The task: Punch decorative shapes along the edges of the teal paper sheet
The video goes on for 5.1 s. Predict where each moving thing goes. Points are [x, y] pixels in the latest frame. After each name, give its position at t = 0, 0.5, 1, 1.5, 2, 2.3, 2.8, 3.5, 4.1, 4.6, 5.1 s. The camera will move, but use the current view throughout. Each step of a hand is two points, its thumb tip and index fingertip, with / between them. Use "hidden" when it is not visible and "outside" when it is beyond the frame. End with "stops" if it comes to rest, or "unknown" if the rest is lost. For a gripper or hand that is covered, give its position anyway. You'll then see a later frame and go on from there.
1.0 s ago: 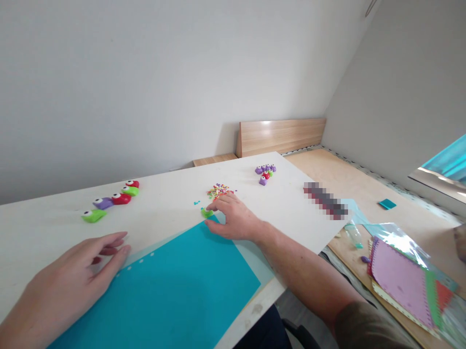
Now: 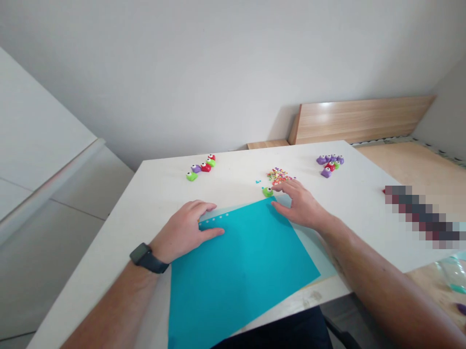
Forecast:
teal paper sheet: [237, 262] [237, 262] [235, 268] [235, 268] [249, 264] [251, 264] [246, 265] stops
green frog-shaped craft punch: [267, 192] [267, 192] [271, 187] [280, 184] [260, 191] [256, 191] [253, 199] [253, 202] [251, 201] [251, 206] [251, 208]
left hand: [223, 230]/[217, 209] [225, 230]/[219, 212] [226, 230]/[221, 217] [220, 217]/[221, 220] [234, 209]/[234, 211] [235, 211]/[237, 212] [233, 212]/[238, 205] stops
right hand: [275, 203]/[272, 191] [270, 197]/[266, 189] [273, 192]/[273, 185] [277, 188]/[281, 180] [257, 196]/[252, 189] [254, 194]/[249, 188] [254, 205]/[246, 198] [255, 208]/[246, 198] [254, 208]/[244, 198] [253, 213]/[243, 200] [252, 216]/[242, 201]

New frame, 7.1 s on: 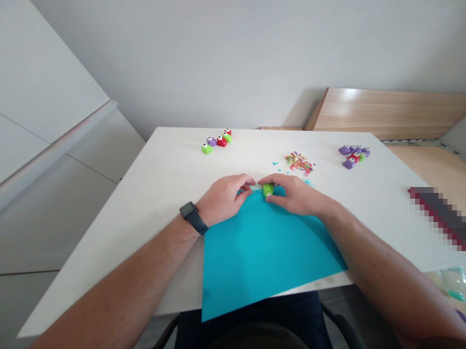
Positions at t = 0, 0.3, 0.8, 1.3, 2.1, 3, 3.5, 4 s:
green frog-shaped craft punch: [268, 190] [268, 190] [268, 190] [268, 190] [269, 190] [266, 191] [267, 188] [282, 168]
right hand: [269, 199]/[259, 186] [269, 199]/[260, 185] [270, 199]/[261, 187] [269, 199]/[260, 186] [269, 198]/[266, 189] [267, 198]/[274, 192] [269, 196]/[274, 191] [281, 173]/[289, 172]

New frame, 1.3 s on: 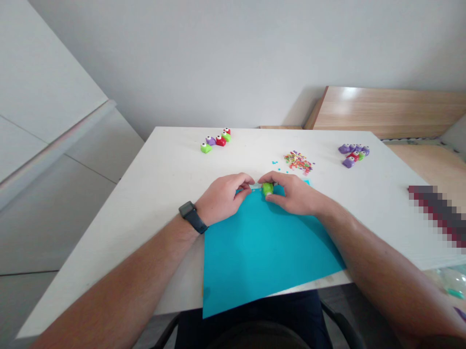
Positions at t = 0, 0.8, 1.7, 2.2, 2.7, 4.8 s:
teal paper sheet: [265, 239] [265, 240] [265, 240] [265, 240] [269, 241] [261, 249]
green frog-shaped craft punch: [267, 189] [268, 189] [266, 190] [266, 187] [281, 167] [280, 160]
left hand: [249, 191]/[254, 187] [250, 191]/[254, 187] [249, 192]/[254, 188] [249, 192]/[253, 190] [250, 192]/[255, 192] [248, 196]/[253, 199]
right hand: [269, 198]/[260, 185] [268, 197]/[265, 189] [266, 197]/[274, 191] [268, 195]/[274, 191] [281, 172]/[288, 171] [280, 157]/[286, 156]

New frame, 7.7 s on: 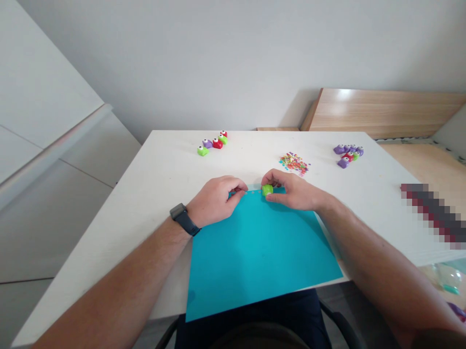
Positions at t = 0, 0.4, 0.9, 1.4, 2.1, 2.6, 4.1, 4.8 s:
right hand: [270, 199]/[264, 188] [269, 198]/[265, 188] [268, 199]/[267, 189] [266, 199]/[274, 192] [264, 200]/[274, 194] [264, 200]/[274, 195] [273, 199]/[283, 195] [272, 200]/[283, 195]

